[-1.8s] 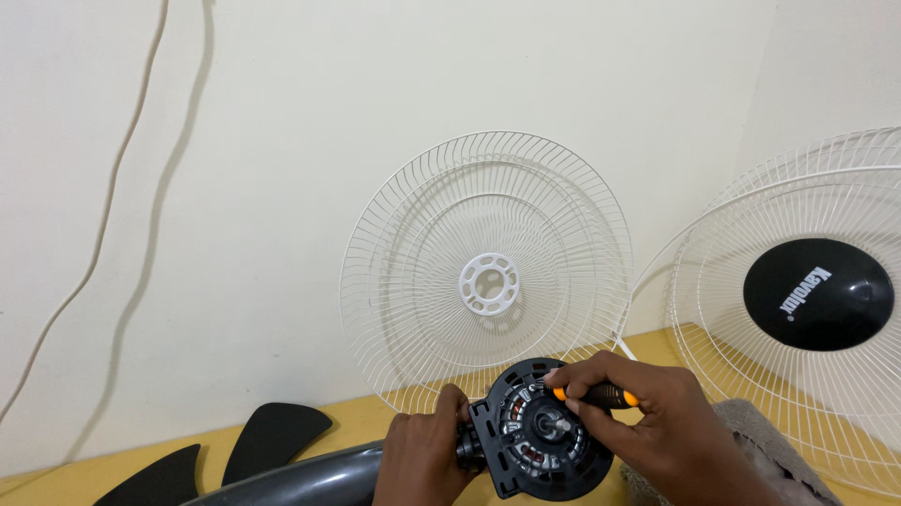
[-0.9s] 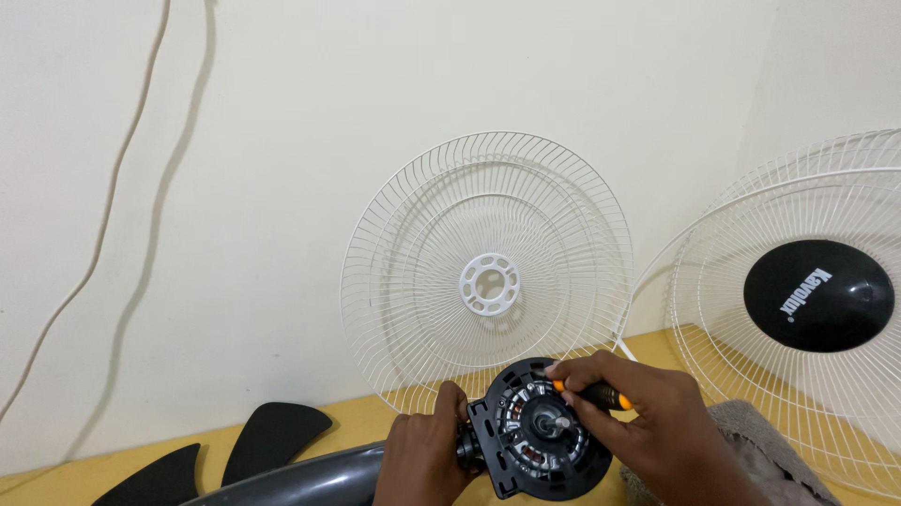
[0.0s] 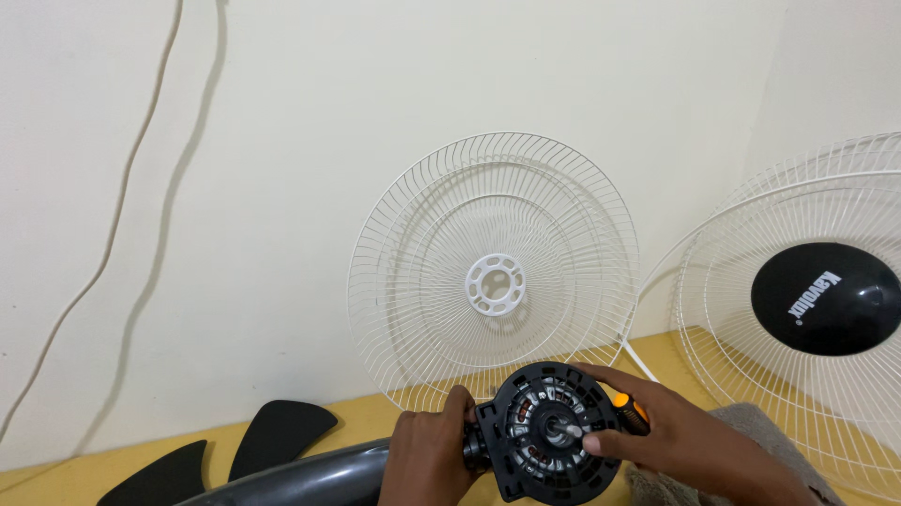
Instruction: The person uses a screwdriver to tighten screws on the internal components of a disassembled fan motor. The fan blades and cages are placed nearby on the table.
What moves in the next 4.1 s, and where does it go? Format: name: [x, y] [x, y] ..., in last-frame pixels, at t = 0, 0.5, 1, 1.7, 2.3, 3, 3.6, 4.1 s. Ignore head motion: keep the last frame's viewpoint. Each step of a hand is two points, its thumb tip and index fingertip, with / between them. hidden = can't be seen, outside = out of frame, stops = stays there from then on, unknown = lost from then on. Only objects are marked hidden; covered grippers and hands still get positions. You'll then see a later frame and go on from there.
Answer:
orange and black screwdriver: [625, 406] [615, 404] [607, 411] [606, 413] [598, 444] [624, 439] [632, 436] [646, 402]
black fan motor with stand column: [528, 436] [525, 433] [526, 438] [517, 440] [513, 462] [521, 464] stops
left hand: [492, 462]/[468, 416] [497, 472]/[474, 401] [496, 485]/[484, 407] [455, 471]/[429, 448] [470, 467]/[444, 447] [491, 473]/[458, 452] [497, 477]/[461, 456] [495, 481]/[457, 459]
right hand: [574, 433]/[573, 377] [571, 422]/[564, 381] [575, 428]/[572, 403] [578, 434]/[586, 401] [573, 467]/[574, 426] [588, 468]/[587, 416] [609, 456]/[600, 403] [646, 399]/[646, 370]

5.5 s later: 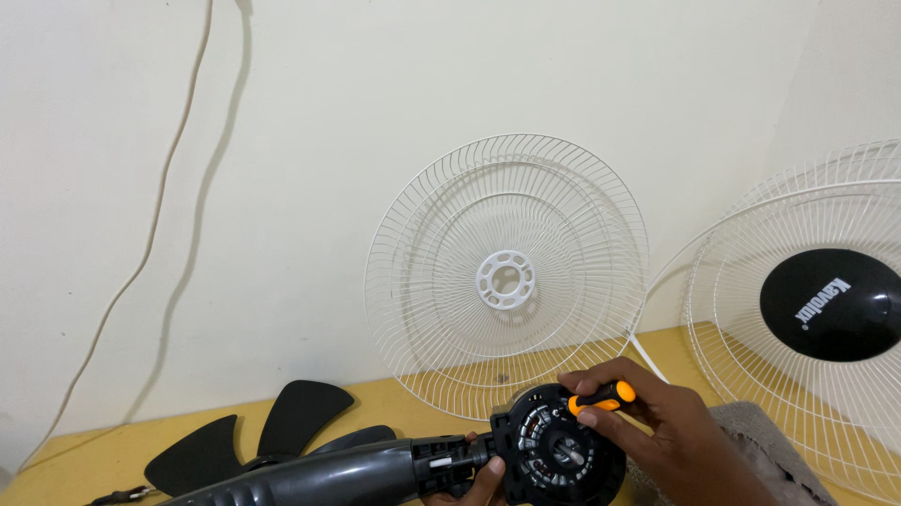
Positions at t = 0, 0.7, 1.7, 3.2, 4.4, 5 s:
orange and black screwdriver: [594, 401] [596, 384] [569, 384] [578, 383] [583, 385] [569, 385]
black fan motor with stand column: [529, 448] [522, 443] [520, 437] [520, 427] stops
left hand: [495, 456]/[448, 433] [489, 457]/[456, 428] [489, 450]/[456, 431] [488, 442]/[450, 422] stops
right hand: [586, 411]/[579, 383] [583, 401]/[568, 388] [576, 392]/[568, 339] [581, 401]/[574, 358] [582, 401]/[581, 356] [571, 400]/[577, 357]

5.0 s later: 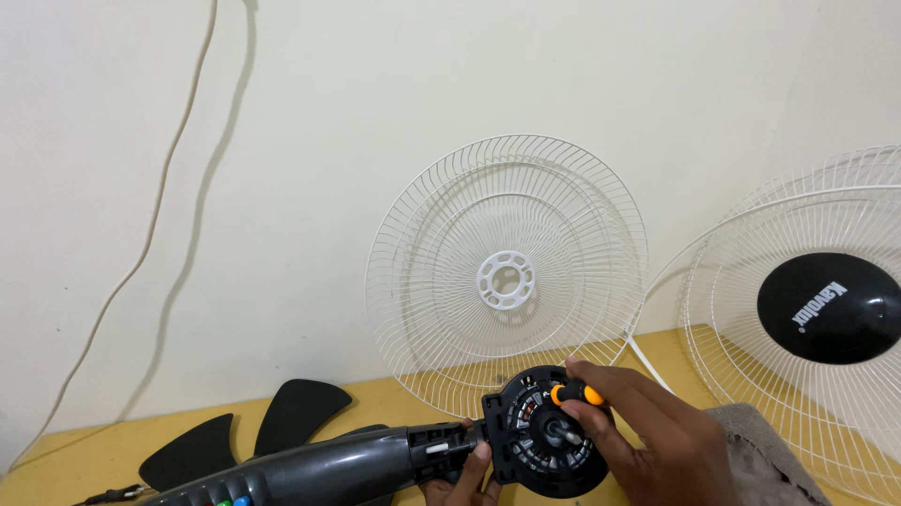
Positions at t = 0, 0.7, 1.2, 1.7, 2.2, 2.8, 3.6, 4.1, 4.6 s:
orange and black screwdriver: [572, 394] [575, 402] [566, 382] [578, 382] [571, 384] [569, 381] [575, 377] [570, 380] [594, 367]
right hand: [574, 409]/[579, 366] [570, 424]/[593, 392] [571, 396]/[581, 351] [565, 391]/[588, 368] [562, 395]/[589, 370] [568, 395]/[585, 360] [561, 391]/[578, 361] [565, 387]/[590, 359] [588, 372]/[583, 344]

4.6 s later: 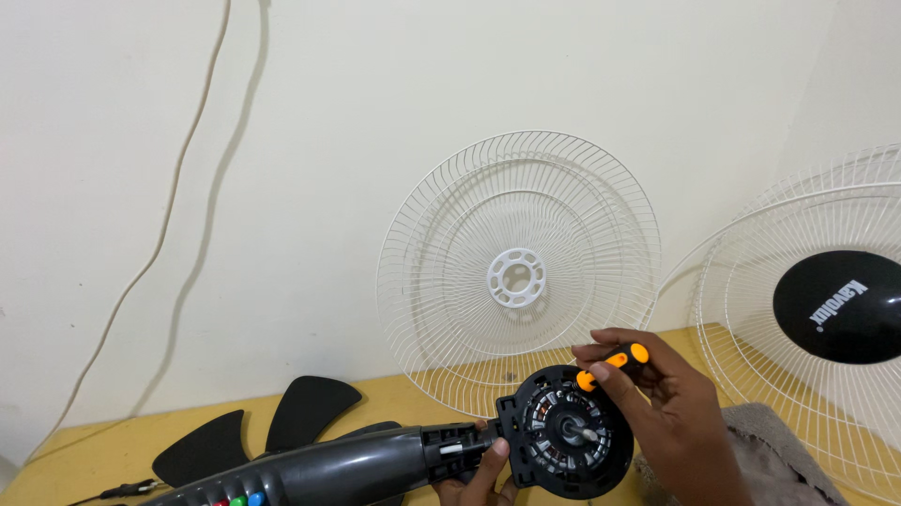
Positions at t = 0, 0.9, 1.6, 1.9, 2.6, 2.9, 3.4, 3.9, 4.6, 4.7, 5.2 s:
orange and black screwdriver: [607, 365] [631, 389] [636, 352] [648, 381] [629, 389] [642, 360] [600, 375] [597, 375] [583, 391] [581, 387] [580, 378]
right hand: [601, 370]/[595, 342] [583, 388]/[592, 386] [622, 365]/[620, 317] [616, 385]/[620, 377] [601, 393]/[595, 367] [645, 370]/[638, 329] [613, 388]/[610, 339] [606, 388]/[602, 340] [573, 409]/[578, 362] [574, 404]/[582, 357] [602, 383]/[593, 348]

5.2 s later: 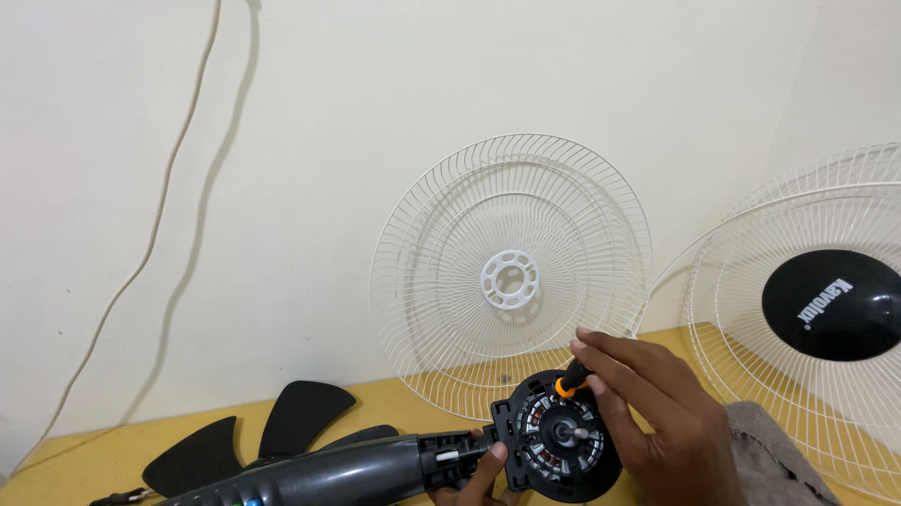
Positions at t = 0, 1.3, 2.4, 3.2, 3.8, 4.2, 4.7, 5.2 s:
left hand: [500, 443]/[468, 435] [501, 449]/[476, 439] [502, 451]/[485, 434] [505, 458]/[492, 439] [496, 452]/[461, 442] [497, 455]/[466, 447] [502, 461]/[468, 446] [500, 456]/[480, 445]
right hand: [593, 382]/[583, 348] [570, 385]/[594, 351] [574, 389]/[597, 364] [559, 396]/[563, 359] [580, 387]/[594, 371] [576, 393]/[578, 339] [564, 390]/[572, 357] [573, 388]/[567, 337]

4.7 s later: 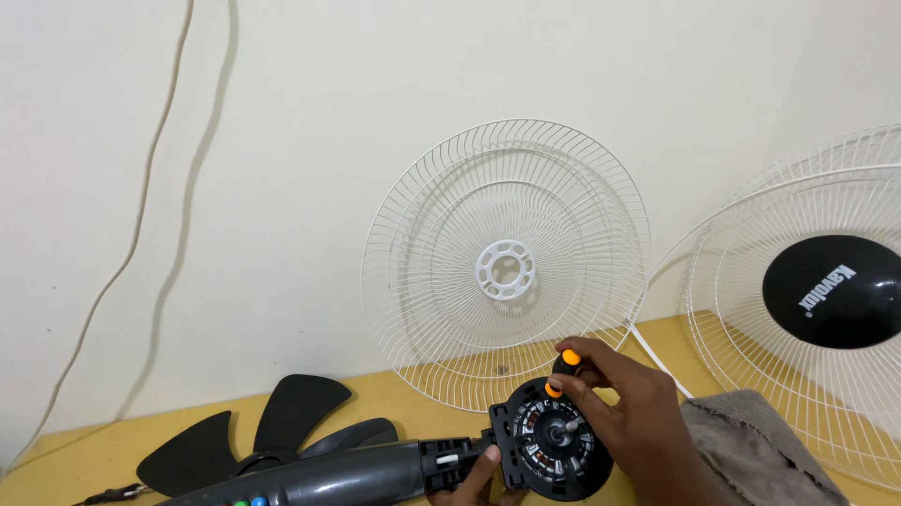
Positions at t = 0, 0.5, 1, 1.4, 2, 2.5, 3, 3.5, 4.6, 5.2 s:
orange and black screwdriver: [562, 372] [569, 375] [558, 373] [555, 371] [553, 373] [665, 360] [638, 493] [630, 495] stops
left hand: [498, 451]/[465, 437] [496, 447]/[477, 436] [507, 459]/[477, 436] [502, 451]/[462, 423] [490, 445]/[460, 443] [497, 451]/[477, 437] [482, 441]/[464, 435] [476, 442]/[434, 454] outside/[500, 364] [501, 491]/[481, 401]
right hand: [557, 381]/[565, 349] [566, 380]/[560, 329] [564, 379]/[555, 342] [558, 379]/[554, 339] [557, 380]/[561, 342] [655, 373]/[655, 351] [602, 489]/[628, 453] outside/[583, 471] [624, 500]/[625, 481] [597, 409]/[595, 406]

